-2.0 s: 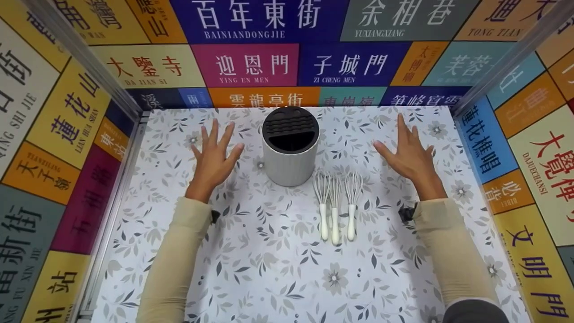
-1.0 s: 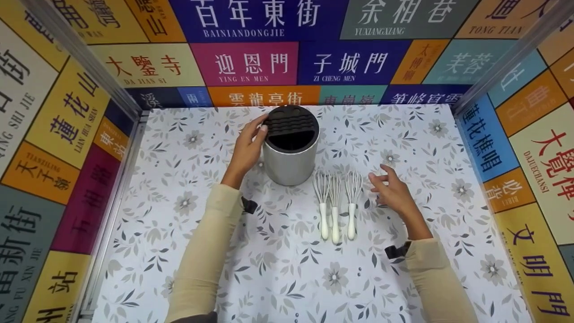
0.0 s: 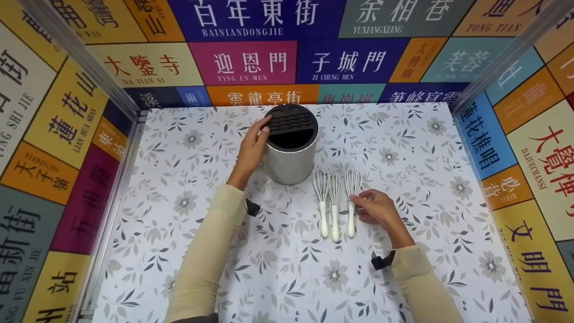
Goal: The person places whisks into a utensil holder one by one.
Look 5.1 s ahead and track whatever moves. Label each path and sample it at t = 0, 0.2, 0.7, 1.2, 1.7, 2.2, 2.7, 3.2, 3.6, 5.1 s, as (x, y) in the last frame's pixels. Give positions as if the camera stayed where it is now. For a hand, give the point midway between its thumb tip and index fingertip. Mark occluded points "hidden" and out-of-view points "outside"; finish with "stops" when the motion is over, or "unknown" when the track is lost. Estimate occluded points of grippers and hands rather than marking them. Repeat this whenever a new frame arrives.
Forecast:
white-handled whisk: (352, 203) (351, 203) (349, 203) (349, 201) (351, 197) (348, 185) (343, 173) (335, 156) (329, 143) (289, 100)
right hand: (360, 192) (358, 194) (354, 197) (354, 196) (355, 190) (353, 177) (347, 167) (339, 152) (333, 141) (291, 101)

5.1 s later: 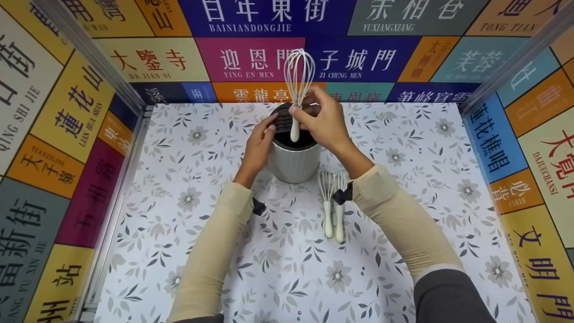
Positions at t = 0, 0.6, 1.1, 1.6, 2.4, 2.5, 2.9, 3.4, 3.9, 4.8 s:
white-handled whisk: (297, 99) (284, 109) (282, 118) (280, 121) (281, 124) (281, 124) (281, 127) (281, 129) (285, 129) (302, 136)
right hand: (299, 99) (288, 110) (286, 118) (284, 122) (285, 123) (284, 123) (283, 123) (282, 126) (285, 127) (321, 112)

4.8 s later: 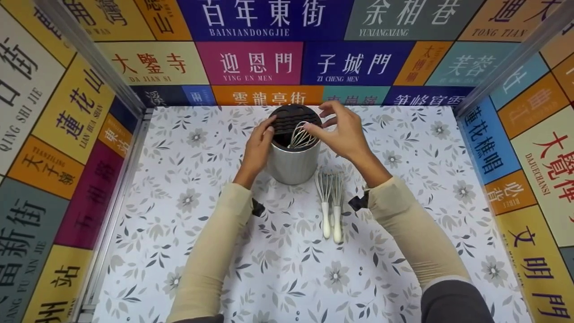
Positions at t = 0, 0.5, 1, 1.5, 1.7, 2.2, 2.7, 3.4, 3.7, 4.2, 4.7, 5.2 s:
white-handled whisk: (337, 207) (337, 207) (337, 207) (337, 207) (337, 207) (337, 207) (337, 207) (337, 206) (339, 207) (341, 202) (338, 194) (338, 179)
right hand: (318, 114) (347, 119) (358, 145) (353, 164) (352, 169) (347, 182) (343, 190) (341, 200) (343, 199) (347, 193) (343, 183) (344, 168)

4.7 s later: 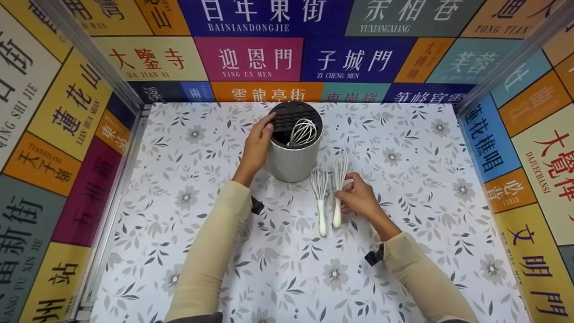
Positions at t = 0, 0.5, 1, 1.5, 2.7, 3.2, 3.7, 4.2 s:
white-handled whisk: (338, 192) (339, 177) (338, 161) (329, 146) (301, 93) (294, 95) (288, 101) (287, 110)
right hand: (343, 180) (344, 166) (343, 149) (334, 136) (304, 85) (298, 88) (292, 92) (291, 92)

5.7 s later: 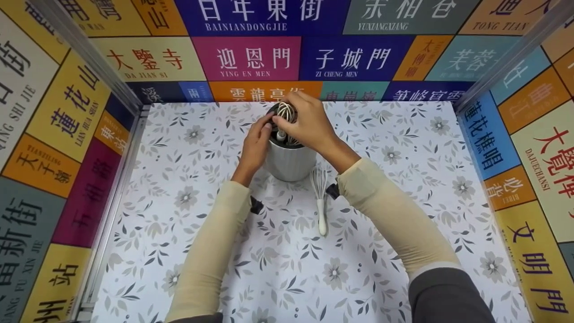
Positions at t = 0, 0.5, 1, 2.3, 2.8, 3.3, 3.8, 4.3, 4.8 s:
right hand: (283, 107) (281, 112) (280, 115) (343, 113) (337, 145) (335, 169) (327, 185) (323, 193) (323, 197)

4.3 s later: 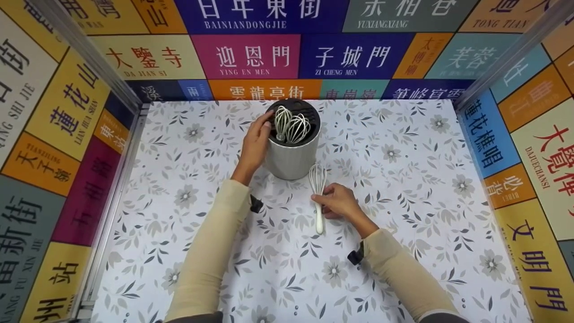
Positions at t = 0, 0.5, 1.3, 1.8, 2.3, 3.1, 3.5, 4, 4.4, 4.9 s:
white-handled whisk: (318, 198) (319, 199) (325, 185) (330, 162) (335, 123) (325, 93) (315, 106) (314, 112) stops
right hand: (322, 192) (323, 195) (329, 178) (333, 156) (340, 121) (326, 92) (318, 103) stops

